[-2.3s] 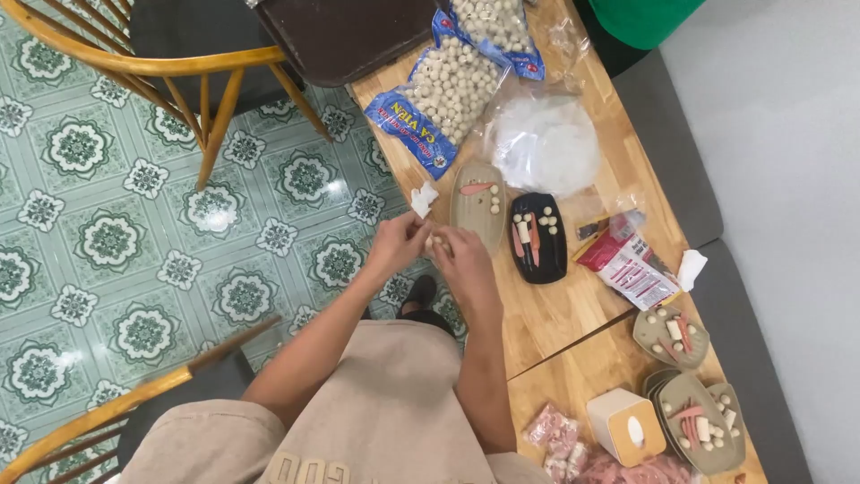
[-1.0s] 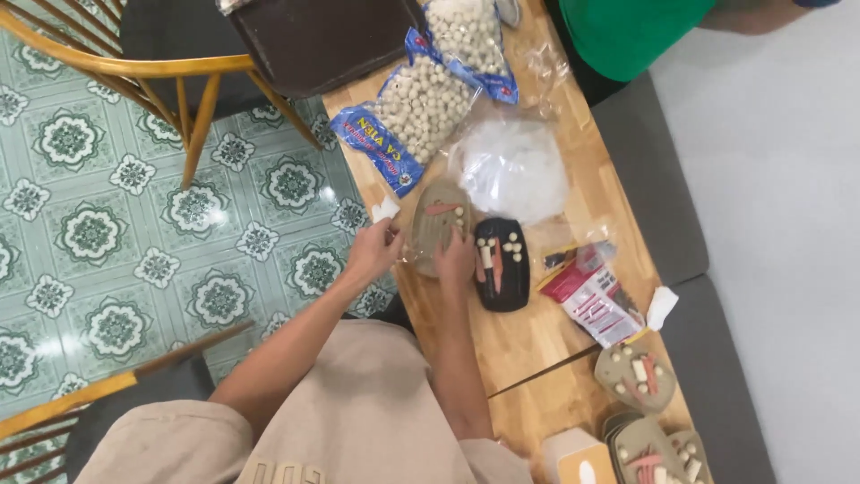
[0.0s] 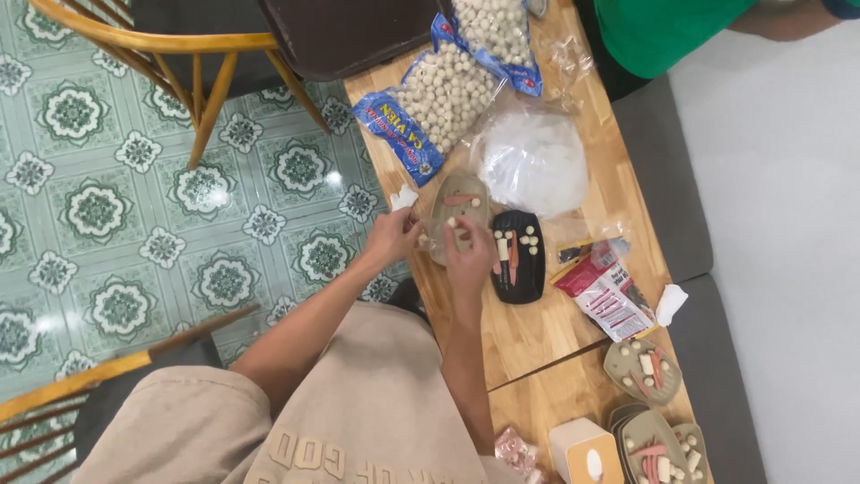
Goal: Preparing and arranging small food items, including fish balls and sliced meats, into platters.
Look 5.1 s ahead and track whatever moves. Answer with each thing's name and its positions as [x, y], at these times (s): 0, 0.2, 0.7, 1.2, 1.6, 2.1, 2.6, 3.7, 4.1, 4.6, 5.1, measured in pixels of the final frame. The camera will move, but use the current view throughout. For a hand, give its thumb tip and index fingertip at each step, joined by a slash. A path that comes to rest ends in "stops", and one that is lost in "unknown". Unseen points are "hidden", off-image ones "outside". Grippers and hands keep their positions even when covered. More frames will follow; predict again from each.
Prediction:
white fish ball: [451, 222] [436, 231] hidden hidden hidden hidden hidden hidden hidden hidden hidden
white fish ball: [476, 202] [476, 202] [476, 202] [476, 202] [476, 202] [467, 210] [453, 221] hidden hidden hidden hidden
pink sausage slice: [458, 199] [458, 199] [458, 199] [458, 199] [458, 199] [458, 199] [458, 199] [454, 234] [440, 250] hidden hidden
right hand: [445, 227]/[457, 220] [429, 236]/[440, 227] [446, 241]/[461, 223] [462, 226]/[463, 223] [455, 228]/[455, 217] [453, 224]/[464, 206] [447, 227]/[453, 214] [448, 235]/[459, 227] [434, 256]/[448, 250] [438, 264]/[442, 260] [456, 248]/[459, 242]

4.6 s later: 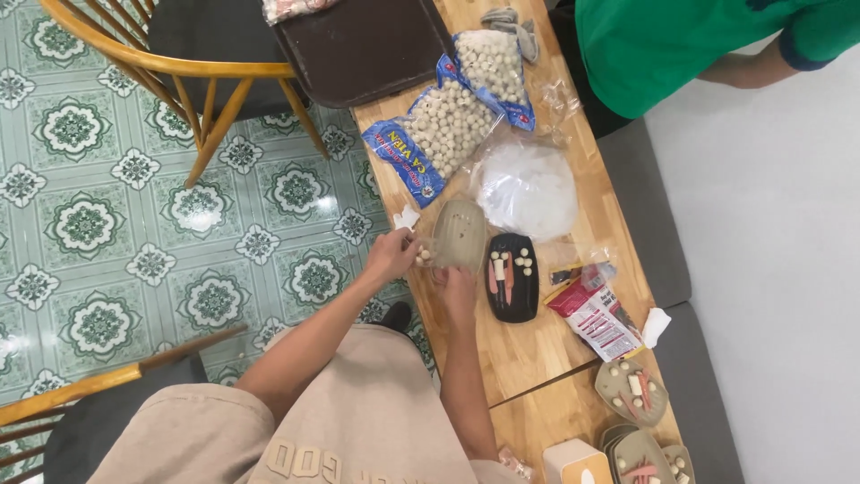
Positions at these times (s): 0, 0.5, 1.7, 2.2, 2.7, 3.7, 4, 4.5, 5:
small clear plastic bag: [426, 254] [428, 251] [364, 263] [351, 258] [347, 257] [376, 255] [377, 251] [384, 243] [368, 238]
left hand: [417, 242]/[412, 242] [414, 239]/[410, 246] [362, 249]/[363, 249] [334, 239]/[331, 238] [337, 260]/[342, 213] [365, 240]/[373, 240] [371, 251]/[373, 245] [368, 249]/[379, 232] [364, 233]/[368, 226]
right hand: [440, 277]/[444, 273] [464, 261]/[466, 256] [363, 260]/[366, 250] [364, 266]/[372, 265] [362, 257]/[366, 252] [393, 246]/[394, 246] [390, 244]/[392, 244] [405, 233]/[407, 227] [381, 241]/[385, 227]

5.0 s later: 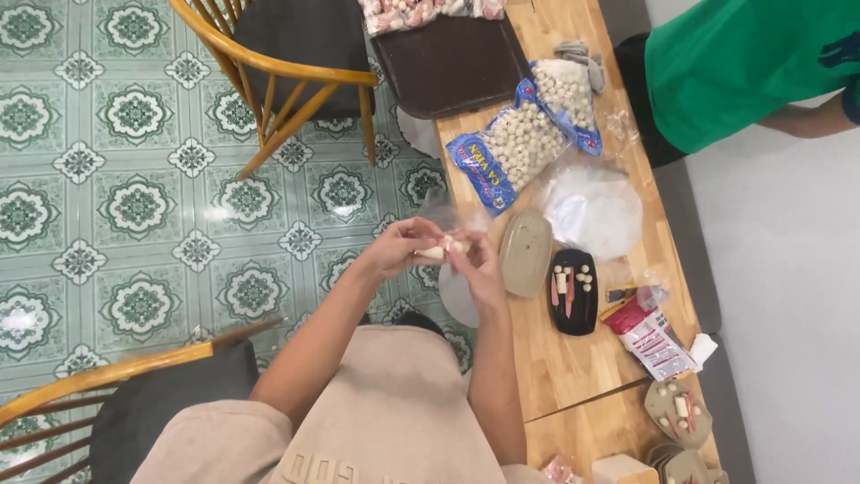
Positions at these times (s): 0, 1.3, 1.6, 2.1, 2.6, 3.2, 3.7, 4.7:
small clear plastic bag: [438, 246] [420, 249] [420, 249] [421, 246] [433, 240] [423, 131] [405, 43] [400, 14]
left hand: [432, 241]/[437, 235] [407, 239]/[402, 240] [408, 236]/[413, 230] [419, 252]/[415, 237] [423, 262]/[435, 228] [411, 169]/[403, 165] [393, 97]/[392, 99] [394, 82]/[381, 95]
right hand: [453, 250]/[457, 237] [425, 258]/[427, 241] [431, 251]/[428, 235] [447, 248]/[444, 242] [453, 248]/[453, 242] [427, 182]/[425, 172] [413, 102]/[413, 100] [407, 71]/[418, 73]

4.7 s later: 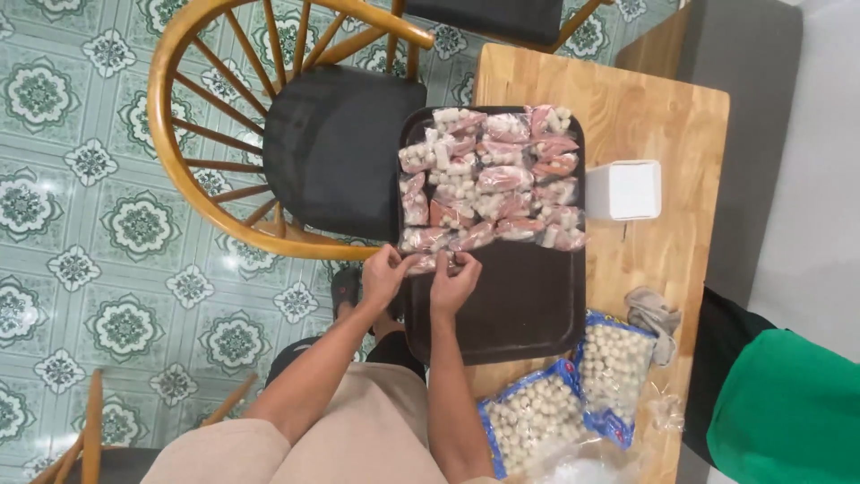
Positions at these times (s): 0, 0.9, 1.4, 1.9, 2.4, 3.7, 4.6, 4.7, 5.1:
small clear plastic bag: [429, 263] [398, 322] stops
left hand: [419, 258]/[397, 267] [428, 360]/[415, 357] [419, 465]/[419, 455] outside outside outside/[480, 479] outside outside outside
right hand: [441, 251]/[455, 254] [433, 371]/[442, 362] outside/[434, 474] outside outside outside outside outside outside

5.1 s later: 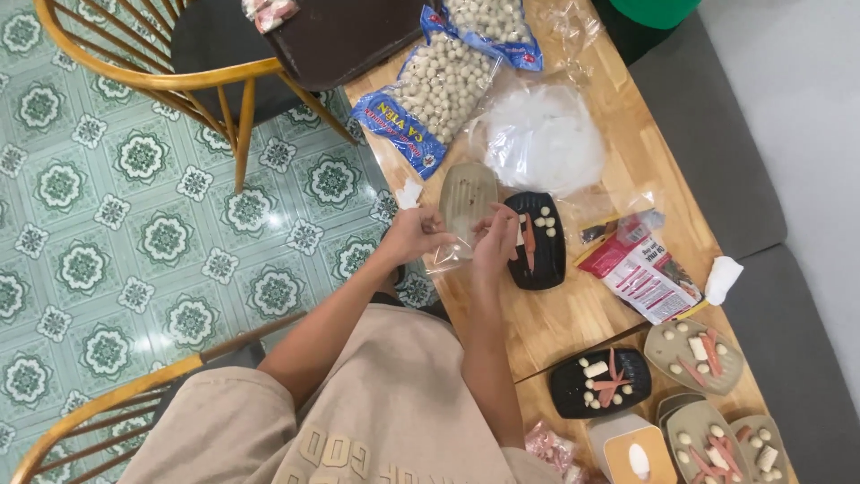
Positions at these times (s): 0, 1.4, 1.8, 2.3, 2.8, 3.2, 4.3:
small clear plastic bag: [453, 249] [452, 238] [451, 250] [456, 255] [455, 236] [444, 241] [475, 256]
left hand: [452, 239]/[438, 232] [446, 240]/[449, 226] [451, 235]/[453, 229] [447, 250]/[442, 222] [453, 254]/[439, 219] [446, 258]/[447, 215] [485, 241]/[482, 225]
right hand: [503, 212]/[492, 205] [490, 215]/[473, 209] [482, 230]/[465, 226] [506, 229]/[491, 226] [460, 230]/[473, 214] [452, 233]/[458, 217] [515, 245]/[528, 239]

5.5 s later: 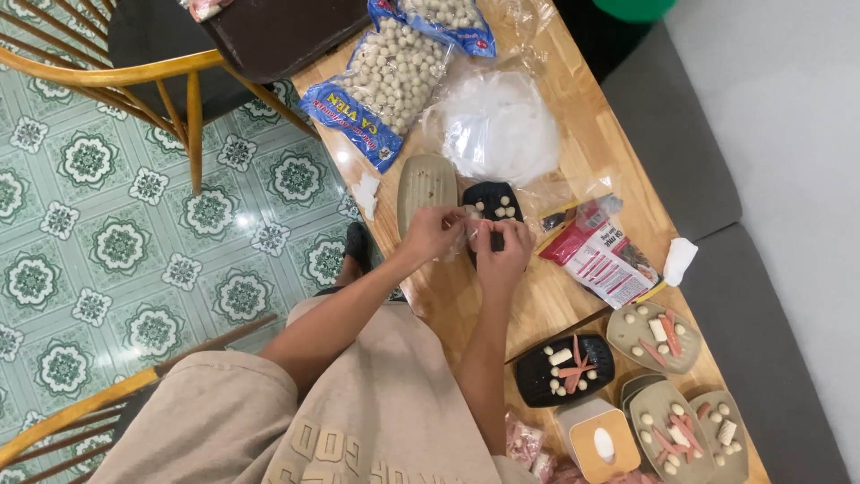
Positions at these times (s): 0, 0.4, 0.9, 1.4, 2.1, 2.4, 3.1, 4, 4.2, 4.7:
small clear plastic bag: [454, 239] [461, 225] [448, 237] [442, 234] [441, 236] [443, 237] [440, 234] [435, 239] stops
long pink sausage slice: hidden hidden [489, 232] [500, 215] [455, 221] hidden hidden hidden hidden hidden
pale pink meat strip: [473, 236] [473, 236] [473, 236] [473, 236] [473, 236] [475, 234] [457, 224] hidden hidden hidden
white fish cake stick: [479, 222] [479, 222] [479, 222] [479, 222] [479, 222] [479, 222] [480, 220] [445, 218] hidden hidden
left hand: [462, 223]/[464, 215] [460, 212]/[459, 203] [448, 207]/[445, 199] [448, 208]/[443, 197] [441, 216]/[442, 201] [444, 218]/[444, 206] [443, 221]/[442, 201] [441, 229]/[446, 205] [441, 236]/[451, 212] [432, 227]/[417, 195]
right hand: [483, 224]/[490, 228] [477, 224]/[487, 224] [486, 241]/[499, 238] [501, 231]/[502, 227] [463, 228]/[477, 213] [472, 239]/[485, 238] [490, 232]/[494, 231] [446, 230]/[459, 212] [443, 235]/[453, 215] [456, 224]/[460, 233]

